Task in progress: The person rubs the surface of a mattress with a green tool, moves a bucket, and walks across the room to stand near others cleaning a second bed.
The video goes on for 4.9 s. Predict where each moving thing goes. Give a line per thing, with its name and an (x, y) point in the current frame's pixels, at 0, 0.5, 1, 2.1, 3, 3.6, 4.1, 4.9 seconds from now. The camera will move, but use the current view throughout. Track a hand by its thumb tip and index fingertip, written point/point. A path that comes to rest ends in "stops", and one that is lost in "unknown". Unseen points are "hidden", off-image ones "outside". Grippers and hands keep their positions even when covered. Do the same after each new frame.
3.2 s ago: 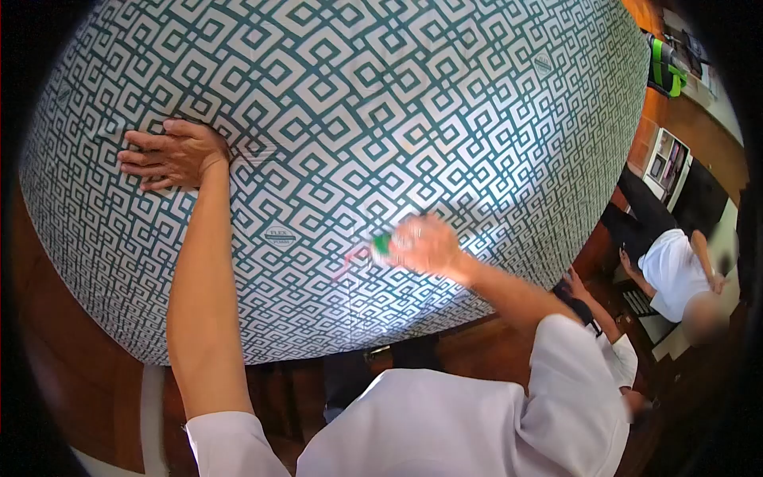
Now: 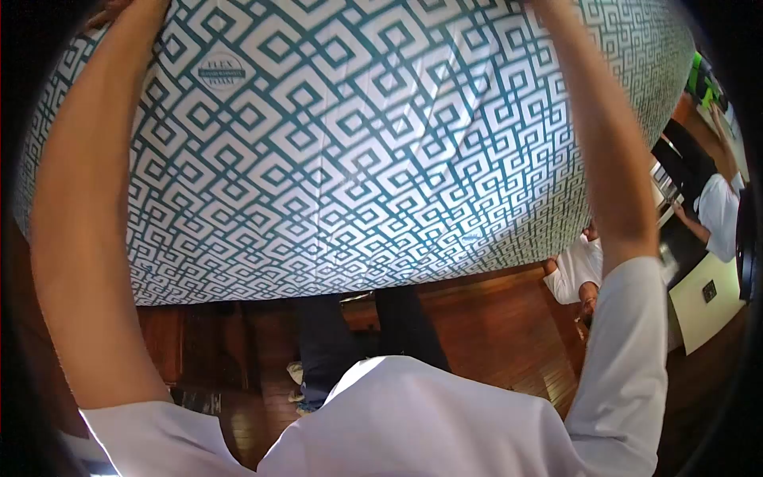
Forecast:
green scrub brush: hidden (355, 239) hidden hidden hidden (409, 242) hidden hidden

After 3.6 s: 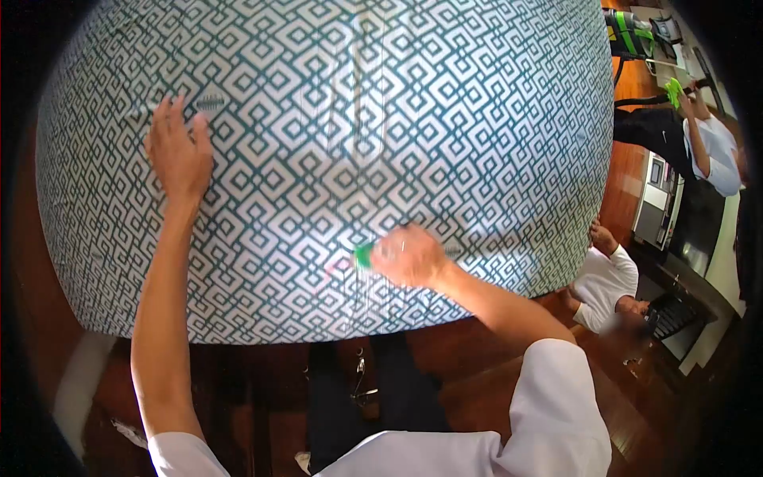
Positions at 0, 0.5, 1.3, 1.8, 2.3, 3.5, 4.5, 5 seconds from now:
green scrub brush: (373, 254) outside outside (420, 27) hidden hidden hidden hidden
left hand: (198, 111)/(178, 91) outside outside outside outside outside outside unknown
right hand: (378, 254)/(375, 249) outside outside (417, 25)/(431, 21) unknown

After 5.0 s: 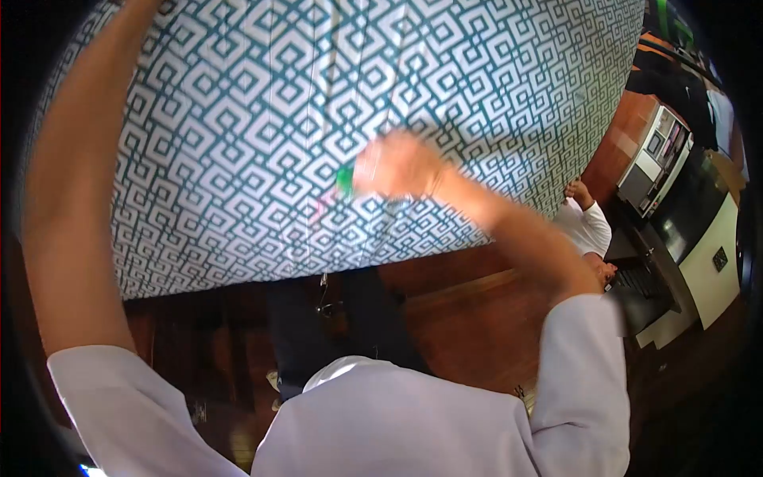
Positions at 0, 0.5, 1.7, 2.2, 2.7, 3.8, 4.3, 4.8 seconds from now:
green scrub brush: hidden hidden (380, 149) (387, 126) hidden hidden hidden hidden

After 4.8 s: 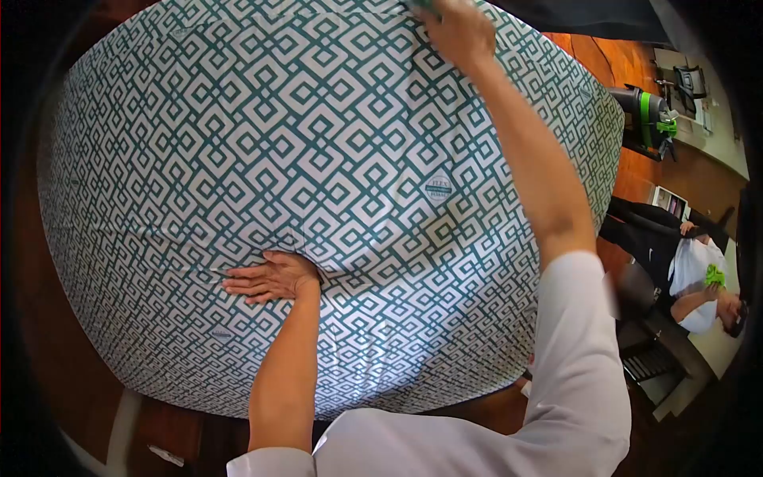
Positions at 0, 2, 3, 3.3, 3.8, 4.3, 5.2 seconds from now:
green scrub brush: (429, 11) (387, 396) (369, 400) (374, 432) (423, 395) (417, 349) (417, 352)
left hand: (259, 246)/(227, 271) (262, 248)/(227, 272) (326, 270)/(300, 240) (351, 363)/(344, 345) (397, 393)/(408, 385) (400, 365)/(417, 359) (404, 380)/(431, 385)
right hand: (424, 9)/(439, 8) (391, 398)/(392, 397) (365, 400)/(371, 400) (372, 432)/(378, 430) (426, 395)/(429, 393) (422, 346)/(422, 346) (426, 347)/(425, 340)

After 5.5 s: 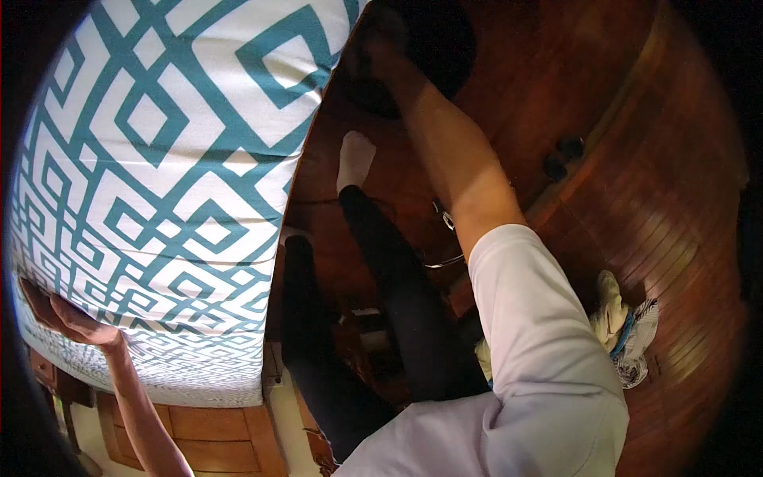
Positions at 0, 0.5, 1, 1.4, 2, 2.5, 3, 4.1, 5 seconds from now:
green scrub brush: (367, 48) (369, 53) (370, 58) (367, 60) (399, 103) (182, 461) hidden hidden hidden
right hand: (360, 23)/(358, 14) (359, 31)/(364, 18) (350, 58)/(349, 45) (354, 39)/(349, 34) (387, 61)/(373, 60) (135, 456)/(130, 377) unknown

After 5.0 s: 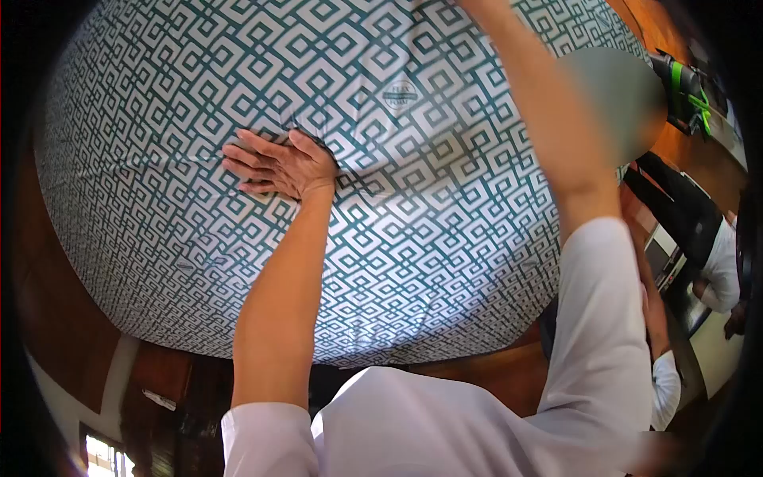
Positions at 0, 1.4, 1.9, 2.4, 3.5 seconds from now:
green scrub brush: hidden (391, 248) (410, 178) (435, 86) (436, 156)
right hand: outside (390, 264)/(391, 248) outside (426, 91)/(443, 78) (435, 157)/(446, 152)

